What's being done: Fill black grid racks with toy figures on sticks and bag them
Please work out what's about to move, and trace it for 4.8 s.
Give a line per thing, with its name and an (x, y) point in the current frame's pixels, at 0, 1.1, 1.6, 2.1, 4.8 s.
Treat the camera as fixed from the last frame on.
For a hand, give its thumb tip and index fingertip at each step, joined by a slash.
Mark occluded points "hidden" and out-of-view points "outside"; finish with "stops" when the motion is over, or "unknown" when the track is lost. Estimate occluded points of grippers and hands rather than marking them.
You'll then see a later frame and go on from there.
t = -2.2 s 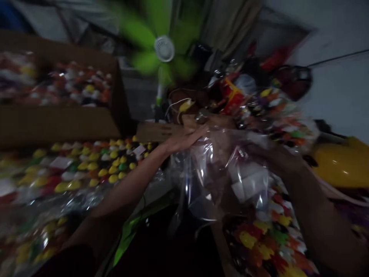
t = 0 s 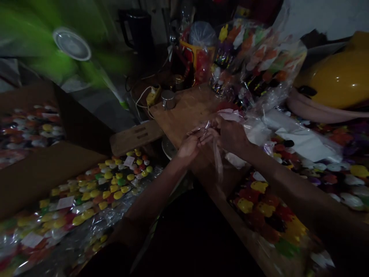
clear plastic bag: (216, 146) hidden (368, 121) (301, 169) (279, 185)
rack filled with colorful toy figures: (268, 212) (268, 212) (268, 212) (268, 212) (261, 229)
left hand: (208, 128)/(207, 124) outside (355, 84)/(359, 84) (278, 143)/(270, 143) (241, 203)/(238, 201)
right hand: (212, 129)/(212, 126) outside outside (338, 185)/(332, 195) unknown

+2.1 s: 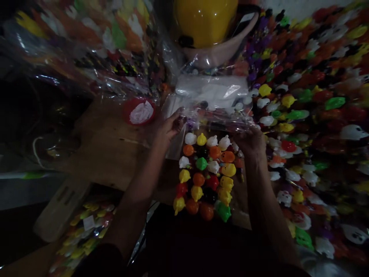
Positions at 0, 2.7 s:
clear plastic bag: (216, 122) (209, 148)
rack filled with colorful toy figures: (205, 177) (206, 202)
left hand: (187, 110)/(182, 115) (184, 191)/(184, 189)

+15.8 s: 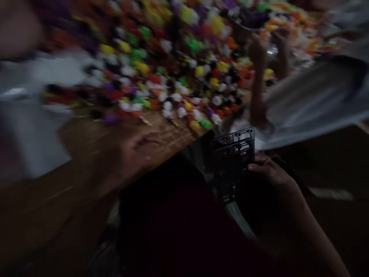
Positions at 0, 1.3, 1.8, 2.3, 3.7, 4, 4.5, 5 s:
black grid rack: (232, 164) (148, 135) outside (111, 141) (110, 116) stops
white and purple toy stick: hidden hidden hidden (207, 111) (202, 113) (201, 116) (168, 102) (162, 105)
right hand: (246, 165)/(243, 167) (181, 139)/(180, 144) unknown

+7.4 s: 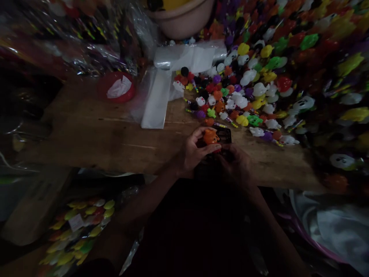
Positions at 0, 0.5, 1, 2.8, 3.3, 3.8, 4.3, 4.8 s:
black grid rack: (213, 158) (210, 153) (211, 156) (217, 159) (217, 159) (221, 156) (219, 158) (217, 155)
orange pumpkin toy stick: (211, 138) (228, 128) (216, 112) (200, 123) (199, 124) (207, 120) stops
green and white toy stick: (254, 121) (254, 121) (254, 121) (254, 121) (242, 126) (230, 131) (218, 136) (242, 125)
left hand: (225, 146)/(215, 132) (192, 132)/(197, 127) (199, 132)/(200, 127) (202, 131)/(199, 131) (204, 133)/(202, 132) (207, 132)/(206, 129) (208, 129)/(205, 121) (210, 129)/(208, 126)
right hand: (215, 152)/(217, 151) (219, 138)/(218, 137) (200, 126)/(201, 124) (266, 136)/(259, 128) (254, 116)/(249, 117) (235, 106)/(245, 110) (229, 144)/(228, 141) (225, 136)/(227, 137)

